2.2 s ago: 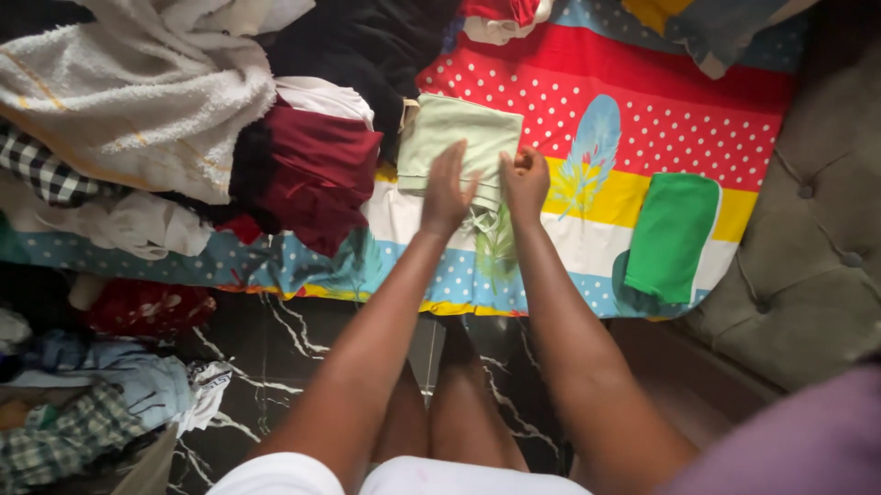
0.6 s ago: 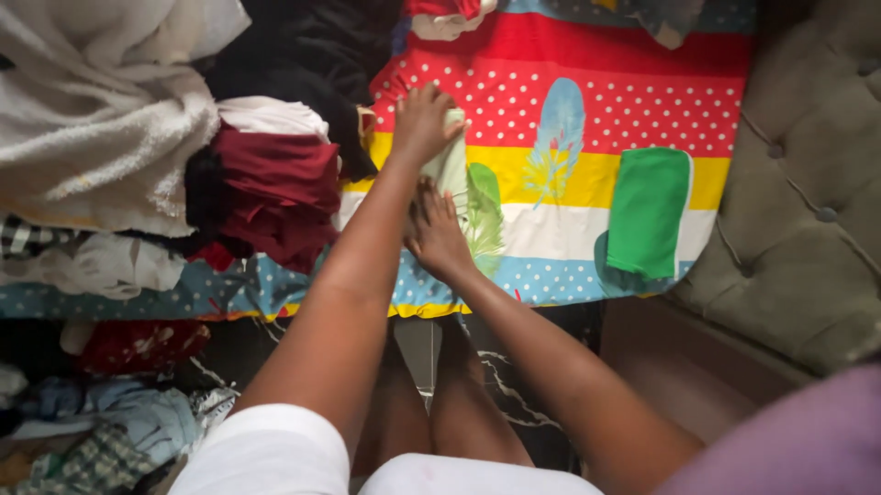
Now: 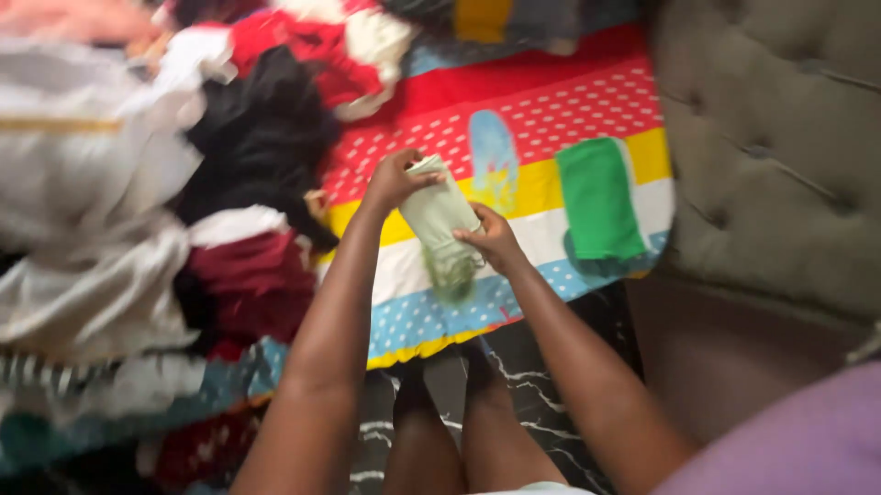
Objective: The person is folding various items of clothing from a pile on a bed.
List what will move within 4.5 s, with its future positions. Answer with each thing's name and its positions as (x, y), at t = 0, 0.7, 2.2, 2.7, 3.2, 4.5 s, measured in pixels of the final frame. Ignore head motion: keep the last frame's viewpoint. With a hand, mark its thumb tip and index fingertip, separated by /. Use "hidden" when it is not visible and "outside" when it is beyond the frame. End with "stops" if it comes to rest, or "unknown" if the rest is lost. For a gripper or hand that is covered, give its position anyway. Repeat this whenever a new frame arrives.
pale green top with straps: (440, 217) (623, 195) (598, 176) (587, 217) stops
maroon dress: (252, 286) (252, 286) (252, 286) (252, 286) (252, 286) (134, 354)
left hand: (441, 179)/(420, 160) (622, 159)/(617, 140) (602, 189)/(617, 160) (432, 224)/(414, 185) (266, 280)/(224, 260) (10, 449)/(3, 421)
right hand: (453, 234)/(455, 206) (626, 219)/(647, 214) (587, 192)/(622, 169) (427, 226)/(441, 192) (265, 287)/(258, 250) outside

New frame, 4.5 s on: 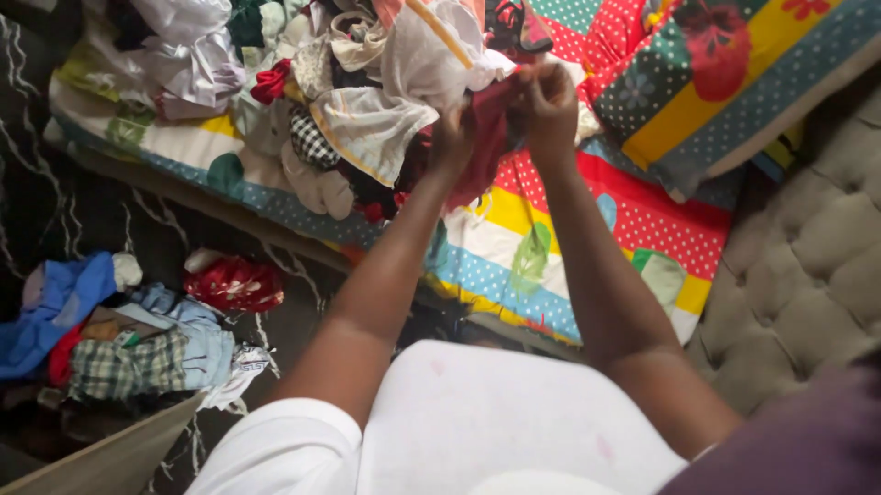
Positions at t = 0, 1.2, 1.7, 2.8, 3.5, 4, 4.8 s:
maroon dress: (485, 138) (587, 126) (617, 120) (616, 148) (665, 102) (528, 216) (530, 246)
left hand: (472, 113)/(476, 104) (579, 15)/(560, 1) (583, 14)/(563, 5) (575, 68)/(559, 52) (589, 59)/(576, 57) (455, 271)/(458, 270) (492, 237)/(484, 221)
right hand: (526, 77)/(526, 79) (775, 137)/(755, 152) (804, 147)/(798, 132) (806, 129)/(810, 122) (811, 123)/(817, 113) (574, 298)/(574, 297) (579, 306)/(600, 308)

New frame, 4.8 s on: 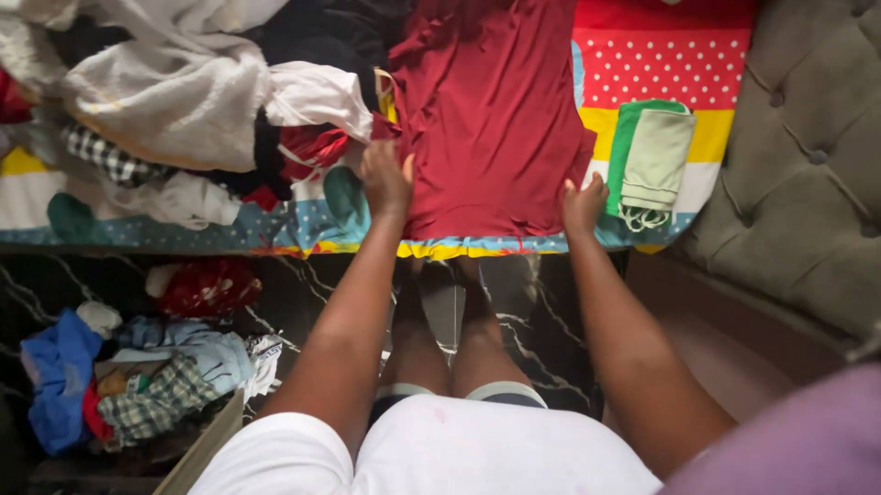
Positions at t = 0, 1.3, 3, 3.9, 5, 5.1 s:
maroon dress: (489, 117) (459, 117) (452, 128) (447, 127) stops
left hand: (415, 157)/(395, 144) (497, 153)/(510, 127) (370, 176)/(361, 173) (367, 179)/(362, 176) (407, 175)/(399, 169) (402, 179)/(395, 173)
right hand: (563, 181)/(589, 173) (527, 8)/(556, 10) (465, 29)/(474, 38) unknown

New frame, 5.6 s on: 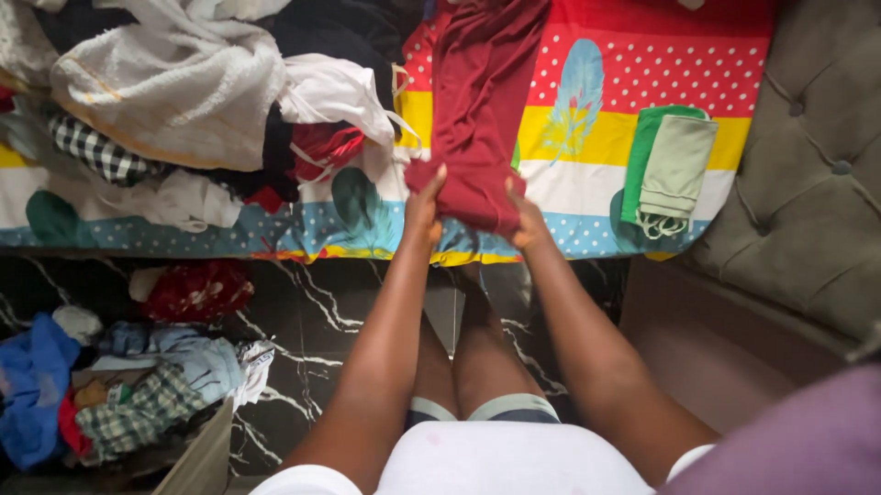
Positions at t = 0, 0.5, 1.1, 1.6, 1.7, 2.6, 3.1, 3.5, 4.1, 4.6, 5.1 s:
maroon dress: (482, 103) outside (484, 82) (475, 88) (478, 77) (488, 98) (494, 99) (494, 119) (494, 117) (492, 124) (485, 64)
left hand: (444, 169)/(448, 168) outside (415, 149)/(402, 144) (406, 161)/(389, 161) (402, 140)/(373, 129) (423, 128)/(415, 133) (444, 140)/(424, 134) (436, 186)/(408, 160) (442, 188)/(436, 176) (450, 208)/(451, 205) (425, 62)/(429, 64)

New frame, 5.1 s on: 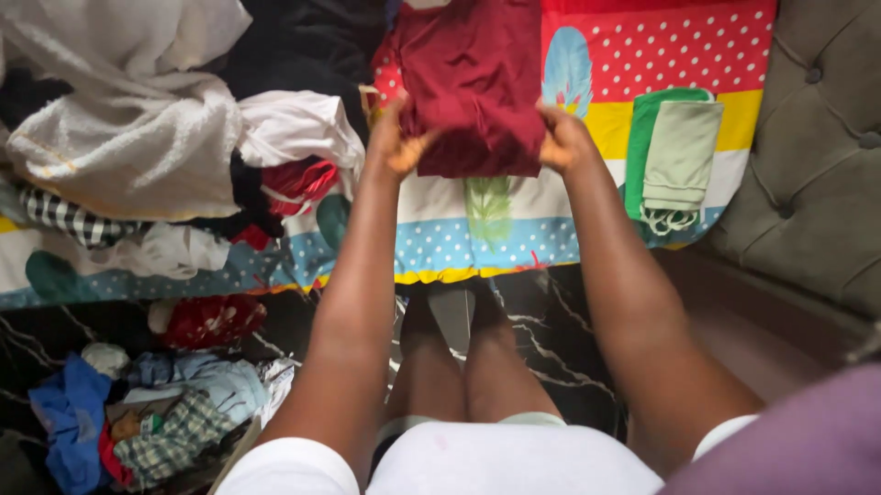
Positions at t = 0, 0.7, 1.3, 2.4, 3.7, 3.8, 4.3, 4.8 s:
maroon dress: (472, 94) (473, 78) (483, 99) (480, 129) (474, 129) (474, 133) stops
left hand: (404, 104)/(411, 101) (436, 42)/(430, 33) (483, 171)/(463, 166) (463, 185)/(441, 187) (430, 143)/(415, 159) (426, 129)/(413, 147) (469, 194)/(443, 196) (448, 191)/(443, 194)
right hand: (541, 106)/(528, 106) (501, 47)/(497, 36) (540, 155)/(568, 156) (495, 116)/(506, 65) (468, 113)/(476, 103) (472, 83)/(482, 63) (531, 183)/(555, 182) (537, 185)/(551, 181)

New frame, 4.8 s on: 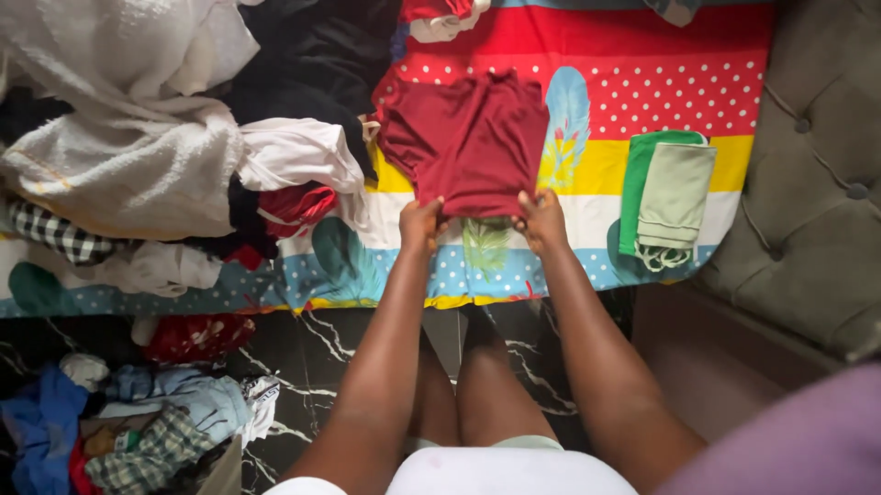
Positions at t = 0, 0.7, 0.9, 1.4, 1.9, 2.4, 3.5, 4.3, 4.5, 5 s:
maroon dress: (471, 143) (501, 39) (475, 130) (471, 169) (467, 162) (457, 168) (486, 92) (481, 174) (483, 168) (472, 161)
left hand: (439, 193)/(435, 196) (440, 101)/(445, 63) (427, 185)/(432, 169) (427, 199)/(425, 187) (465, 167)/(453, 133) (439, 205)/(411, 184) (482, 123)/(454, 63) (454, 194)/(454, 179) (467, 151)/(454, 152) (458, 134)/(424, 127)
right hand: (524, 189)/(537, 187) (588, 103)/(583, 80) (538, 189)/(530, 176) (535, 205)/(527, 197) (493, 153)/(498, 135) (496, 146)/(506, 125) (496, 134)/(501, 73) (498, 220)/(495, 197) (506, 166)/(514, 163) (487, 152)/(506, 130)

